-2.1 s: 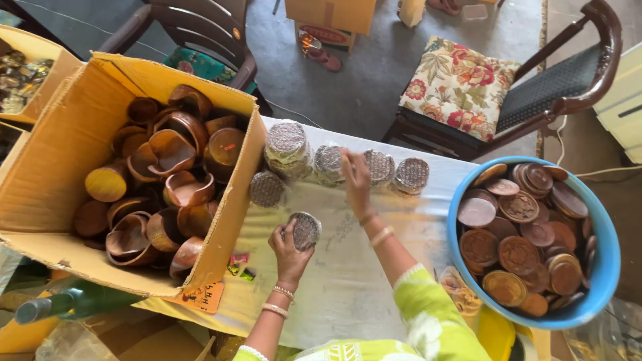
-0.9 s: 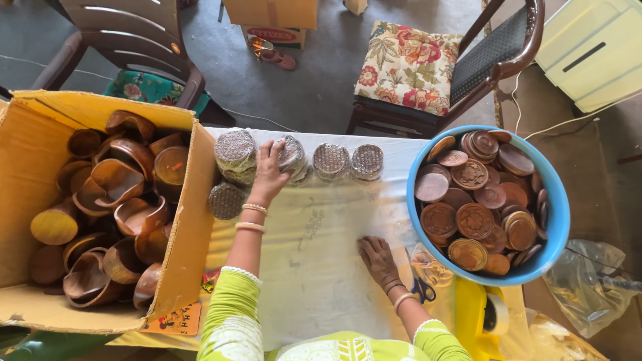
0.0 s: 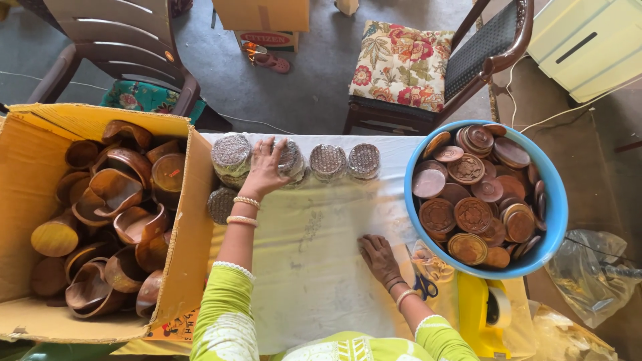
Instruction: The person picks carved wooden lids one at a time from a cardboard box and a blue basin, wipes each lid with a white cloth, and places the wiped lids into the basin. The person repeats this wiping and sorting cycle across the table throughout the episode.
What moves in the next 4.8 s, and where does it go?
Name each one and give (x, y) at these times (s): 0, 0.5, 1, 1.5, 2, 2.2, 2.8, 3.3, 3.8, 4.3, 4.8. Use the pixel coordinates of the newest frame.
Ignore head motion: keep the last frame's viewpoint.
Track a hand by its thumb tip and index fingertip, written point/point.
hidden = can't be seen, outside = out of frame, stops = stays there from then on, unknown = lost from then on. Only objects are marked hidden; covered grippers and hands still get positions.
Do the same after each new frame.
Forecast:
white cloth: (432, 265) (432, 265) (432, 265) (432, 265) (432, 265) (432, 265) (432, 265) (432, 265) (421, 257) (405, 275) (381, 266)
left hand: (293, 182)/(286, 138) (298, 175)/(296, 139) (298, 172)/(298, 139) (292, 169)/(293, 138) (290, 183)/(275, 161) (313, 253)/(304, 229) (290, 341)/(282, 310) (279, 335)/(271, 311) (279, 311)/(271, 318) (181, 306)/(180, 310) (93, 248)/(88, 249)
right hand: (362, 249)/(359, 238) (362, 248)/(359, 238) (313, 212)/(318, 192) (291, 201)/(306, 173) (322, 231)/(321, 209) (338, 251)/(336, 232) (375, 307)/(377, 285) (421, 310)/(426, 299) (421, 270)/(432, 261) (419, 291)/(417, 291) (379, 281)/(379, 264)

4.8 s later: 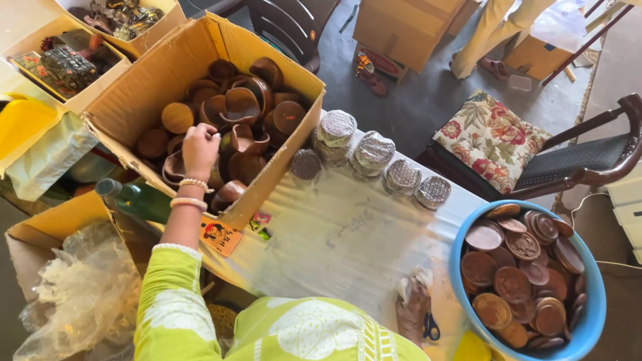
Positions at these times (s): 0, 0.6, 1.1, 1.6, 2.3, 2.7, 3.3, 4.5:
white cloth: (414, 284) (415, 272) (397, 242) (425, 277) (393, 294) (389, 277) (392, 300) (411, 291)
wooden coaster holder: (241, 105) (233, 97) (365, 242) (396, 277) (390, 276) (391, 280) (389, 287) (398, 260)
left hand: (216, 134)/(213, 132) (218, 97)/(226, 95) (378, 220)/(375, 228) (411, 255)/(417, 246) (391, 266)/(405, 253) (400, 281)/(412, 260) (389, 276)/(405, 267) (393, 248)/(394, 234)
right hand: (403, 296)/(414, 281) (418, 293)/(432, 291) (390, 269)/(401, 248) (413, 281)/(416, 262) (387, 297)/(393, 278) (385, 280)/(388, 264) (383, 299)/(394, 297) (413, 289)/(407, 266)

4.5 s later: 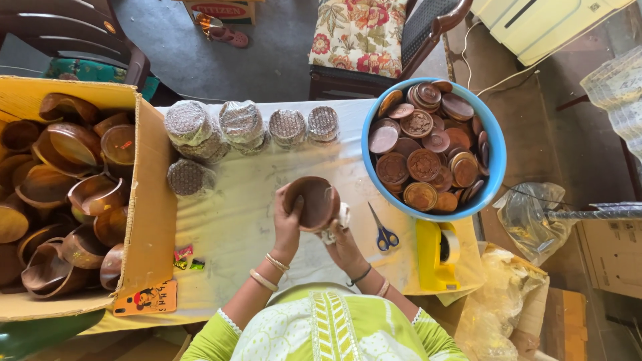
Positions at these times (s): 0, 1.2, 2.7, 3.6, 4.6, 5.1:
white cloth: (336, 223) (315, 257) (315, 257) (326, 236) (379, 246) (371, 241)
wooden coaster holder: (311, 204) (298, 200) stops
left hand: (299, 197)/(294, 183) (303, 205)/(307, 203) (290, 228)/(279, 209) (308, 244)/(309, 236) (395, 175)/(383, 144) (394, 185)/(389, 153)
right hand: (335, 220)/(324, 201) (309, 222)/(315, 216) (454, 217)/(457, 221) (455, 220)/(457, 211) (382, 247)/(389, 235) (374, 242)/(379, 232)

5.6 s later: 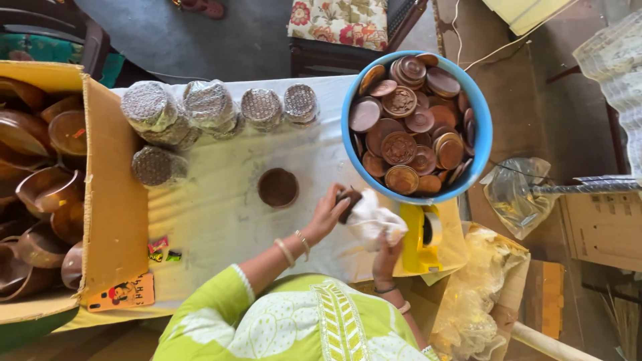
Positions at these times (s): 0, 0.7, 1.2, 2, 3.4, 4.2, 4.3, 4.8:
white cloth: (374, 220) (330, 206) (344, 218) (339, 227) (340, 226) (350, 217) (349, 207) (308, 188)
dark wooden lid: (348, 205) (308, 204) (326, 200) (274, 189) stops
dark wooden lid: (382, 135) (382, 135) (382, 135) hidden (379, 137) (305, 186) (303, 188) (298, 209)
carved brown wooden lid: (398, 147) (398, 147) (398, 147) (415, 143) (427, 119) stops
left hand: (347, 200)/(344, 192) (303, 192)/(311, 192) (331, 185)/(326, 184) (412, 138)/(409, 127) (385, 152)/(391, 127) (287, 154)/(327, 156) (283, 160)/(321, 159) (294, 189)/(306, 184)
right hand: (383, 230)/(388, 220) (343, 195)/(332, 190) (344, 208)/(337, 209) (331, 227)/(340, 222) (332, 227)/(340, 222) (349, 212)/(348, 207) (343, 208)/(345, 194) (306, 192)/(306, 183)

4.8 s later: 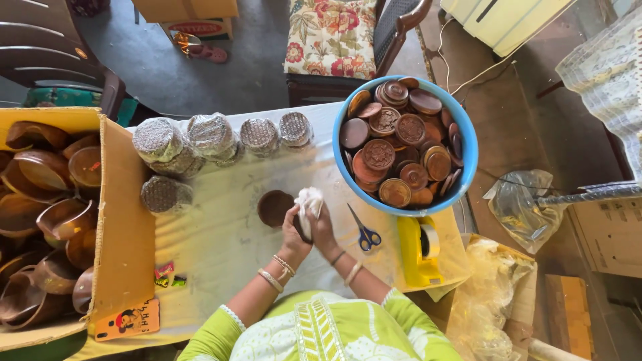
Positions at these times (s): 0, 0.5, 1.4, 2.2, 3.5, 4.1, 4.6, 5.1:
white cloth: (309, 204) (336, 214) (359, 245) (335, 219) (337, 245) (340, 244) (356, 255) (358, 245)
dark wooden lid: (302, 227) (320, 230) stops
reddish wooden lid: (367, 167) (367, 167) (374, 167) (317, 235) (287, 203) (318, 188) (396, 157) (389, 160)
left hand: (296, 206)/(307, 201) (312, 219)/(319, 221) (377, 165)/(366, 154) (310, 228)/(314, 224) (298, 219)/(288, 207) (311, 211)/(316, 204) (382, 182)/(393, 167) (328, 249)/(333, 211)
right hand: (307, 208)/(307, 199) (334, 213)/(340, 208) (359, 247)/(366, 235) (333, 219)/(338, 210) (339, 238)/(342, 235) (342, 239)/(345, 235) (360, 249)/(362, 246) (362, 242)/(365, 237)

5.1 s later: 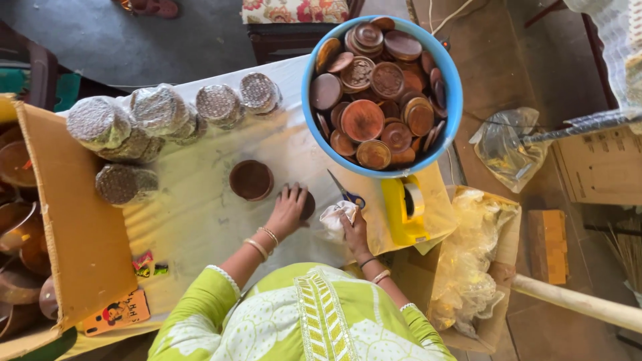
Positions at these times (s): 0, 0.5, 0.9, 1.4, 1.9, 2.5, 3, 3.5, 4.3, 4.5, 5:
white cloth: (337, 218) (308, 197) (282, 190) (312, 192) (314, 203) stops
dark wooden lid: (301, 205) (300, 214) (291, 209) (280, 203) (251, 182) (248, 177) (248, 177) (248, 177) (248, 177) (248, 177) hidden
left hand: (307, 225)/(307, 185) (301, 213)/(300, 190) (265, 181)/(284, 170) (274, 197)/(273, 188) (251, 176)/(251, 168) (259, 197)/(254, 190) (252, 183)/(250, 177) (255, 157)/(256, 159) (326, 132)/(331, 114) (337, 113)/(329, 85) (331, 80)/(313, 57)
right hand: (341, 213)/(344, 208) (299, 197)/(302, 190) (279, 205)/(285, 180) (307, 191)/(311, 181) (310, 203)/(320, 188) (310, 203)/(323, 188) (311, 211)/(319, 196) stops

